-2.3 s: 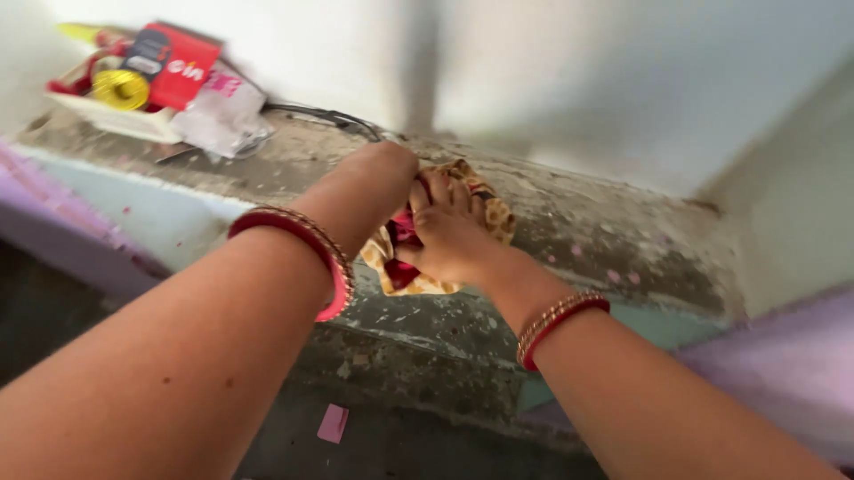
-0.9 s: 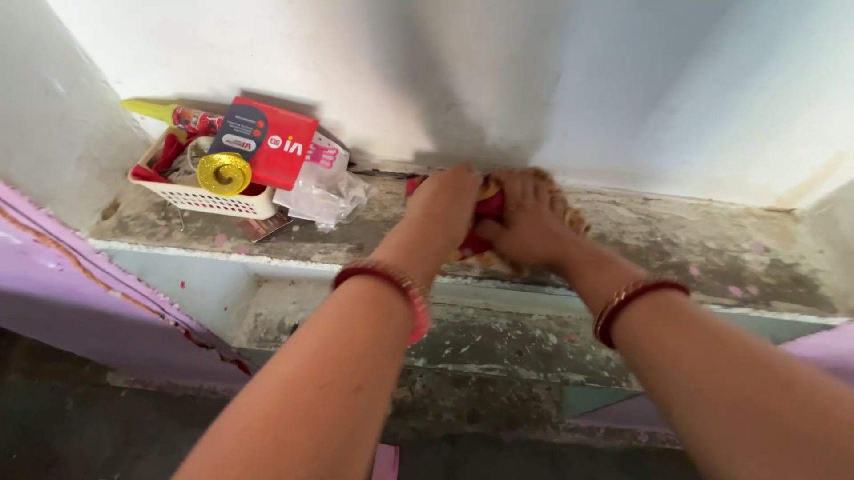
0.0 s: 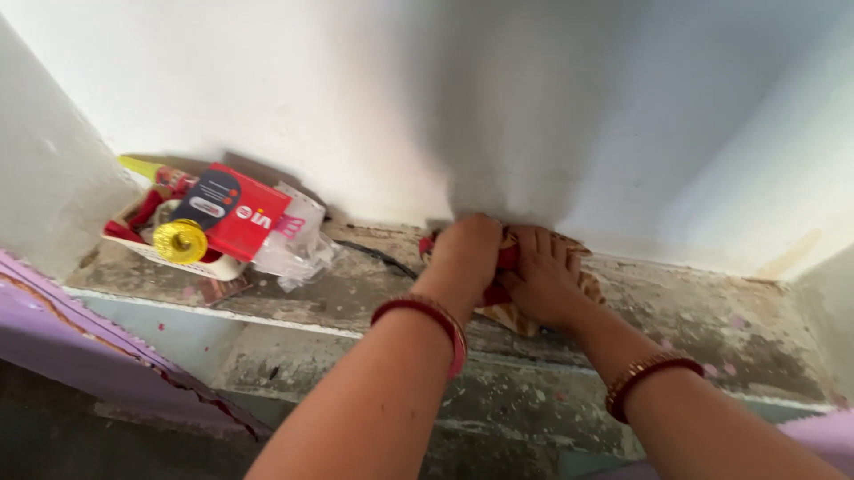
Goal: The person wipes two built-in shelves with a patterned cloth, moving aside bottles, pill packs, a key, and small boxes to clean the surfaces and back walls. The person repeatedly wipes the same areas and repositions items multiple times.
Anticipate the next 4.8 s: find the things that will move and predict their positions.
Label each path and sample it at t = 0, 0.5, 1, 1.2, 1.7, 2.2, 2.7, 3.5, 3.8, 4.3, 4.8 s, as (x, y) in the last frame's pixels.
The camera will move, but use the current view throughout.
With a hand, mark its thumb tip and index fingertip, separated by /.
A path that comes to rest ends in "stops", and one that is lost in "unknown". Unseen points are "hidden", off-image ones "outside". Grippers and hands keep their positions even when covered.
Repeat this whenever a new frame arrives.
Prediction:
patterned yellow and red cloth: (520, 280) (503, 362) (598, 309) (539, 297) (657, 328) (769, 361) (663, 423) (692, 324) (603, 306) (468, 301) (294, 205)
left hand: (477, 267)/(476, 258) (460, 311)/(469, 304) (567, 280)/(563, 265) (507, 283)/(504, 266) (623, 309)/(618, 295) (741, 340)/(740, 335) (658, 369)/(648, 359) (658, 298)/(656, 297) (564, 286)/(563, 282) (453, 219)/(443, 196) (169, 144)/(157, 139)
right hand: (503, 275)/(515, 226) (492, 346)/(486, 322) (555, 305)/(590, 256) (495, 303)/(524, 248) (626, 328)/(651, 269) (744, 344)/(768, 316) (637, 409)/(670, 358) (650, 314)/(700, 269) (567, 294)/(599, 251) (443, 273)/(471, 228) (283, 168)/(299, 114)

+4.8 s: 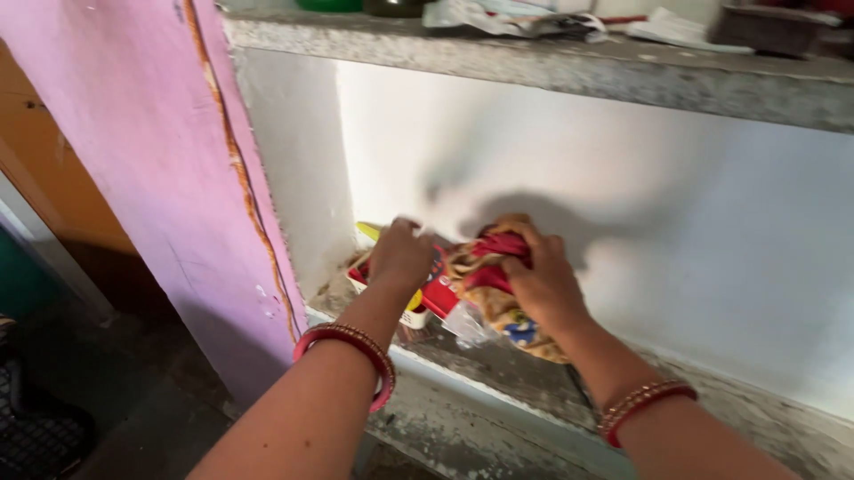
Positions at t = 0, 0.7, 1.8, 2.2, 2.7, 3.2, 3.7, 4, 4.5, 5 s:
patterned yellow and red cloth: (504, 287) (528, 277) (610, 291) (781, 389) outside outside (751, 420) (590, 364) (493, 348) (507, 349)
red and navy Vi packet: (438, 287) (457, 253) (535, 275) hidden hidden hidden outside stops
red and pink stick with yellow tip: (374, 233) (374, 233) (374, 233) (374, 233) (374, 233) (374, 233) (374, 233) (374, 233) (374, 233) (423, 262)
left hand: (428, 231)/(414, 225) (457, 244)/(443, 254) (524, 265)/(518, 270) (754, 359)/(775, 369) outside (848, 474)/(807, 423) (713, 365)/(701, 352) (542, 321)/(538, 302) (415, 302)/(380, 306) (440, 255)/(420, 282)
right hand: (506, 261)/(520, 225) (537, 244)/(566, 230) (610, 256)/(623, 229) (763, 319)/(783, 329) outside outside (724, 349)/(730, 364) (572, 316)/(587, 314) (460, 305)/(477, 283) (474, 297)/(490, 294)

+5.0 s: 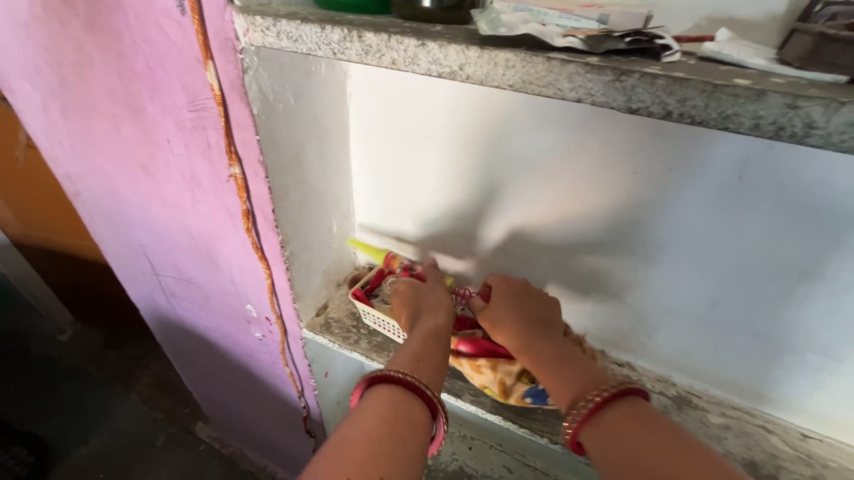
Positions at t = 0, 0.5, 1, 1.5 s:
patterned yellow and red cloth: (504, 357) (557, 250) (660, 290) (679, 419)
red and pink stick with yellow tip: (411, 269) (467, 254) (566, 287) (604, 303)
left hand: (431, 260)/(410, 289) (484, 265)/(471, 266) (541, 321)/(562, 269) (600, 333)/(614, 285)
right hand: (469, 303)/(486, 300) (575, 216)/(550, 217) (678, 232)/(702, 237) (642, 339)/(658, 302)

